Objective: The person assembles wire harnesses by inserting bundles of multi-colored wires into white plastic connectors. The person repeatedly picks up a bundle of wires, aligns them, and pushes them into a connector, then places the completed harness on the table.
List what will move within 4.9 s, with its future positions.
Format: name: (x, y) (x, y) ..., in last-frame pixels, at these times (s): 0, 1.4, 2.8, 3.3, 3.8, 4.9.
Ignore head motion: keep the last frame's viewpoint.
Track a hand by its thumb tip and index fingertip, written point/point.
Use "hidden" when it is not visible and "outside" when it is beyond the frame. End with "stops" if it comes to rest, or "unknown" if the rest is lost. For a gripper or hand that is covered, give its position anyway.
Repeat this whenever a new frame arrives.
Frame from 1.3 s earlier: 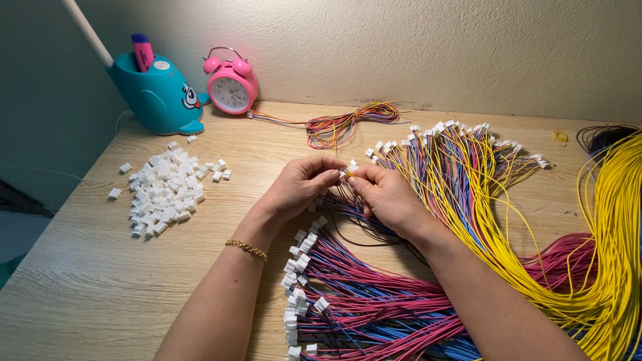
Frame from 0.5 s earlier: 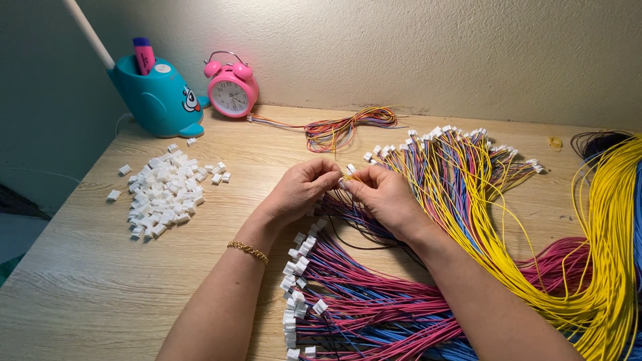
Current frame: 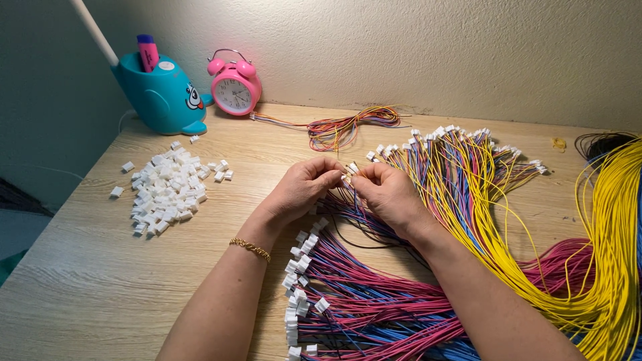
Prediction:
left hand: (341, 173)/(346, 171) (342, 168)/(344, 166) (325, 192)/(343, 174) (333, 185)/(345, 167) (344, 179)/(345, 163) (338, 170)/(335, 160)

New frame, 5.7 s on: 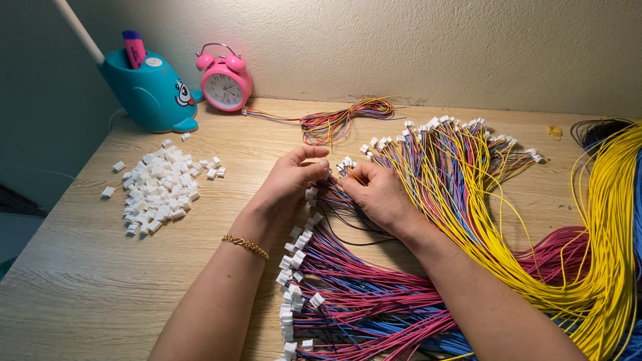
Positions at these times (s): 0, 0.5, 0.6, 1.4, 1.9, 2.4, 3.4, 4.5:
right hand: (344, 181)/(346, 184) (344, 181)/(346, 184) (345, 180)/(346, 182) (352, 170)/(353, 171) (354, 156)/(350, 154) (342, 175)/(338, 173) (340, 172)/(341, 175) (347, 167)/(344, 168)

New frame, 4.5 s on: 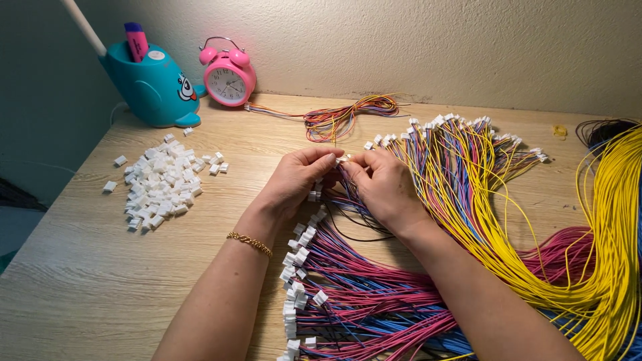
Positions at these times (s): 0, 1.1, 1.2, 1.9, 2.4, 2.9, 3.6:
right hand: (351, 164)/(348, 165) (353, 186)/(355, 180) (356, 165)/(351, 168) (350, 172)/(351, 175) (351, 170)/(352, 176) (347, 172)/(352, 178) (349, 165)/(357, 161)

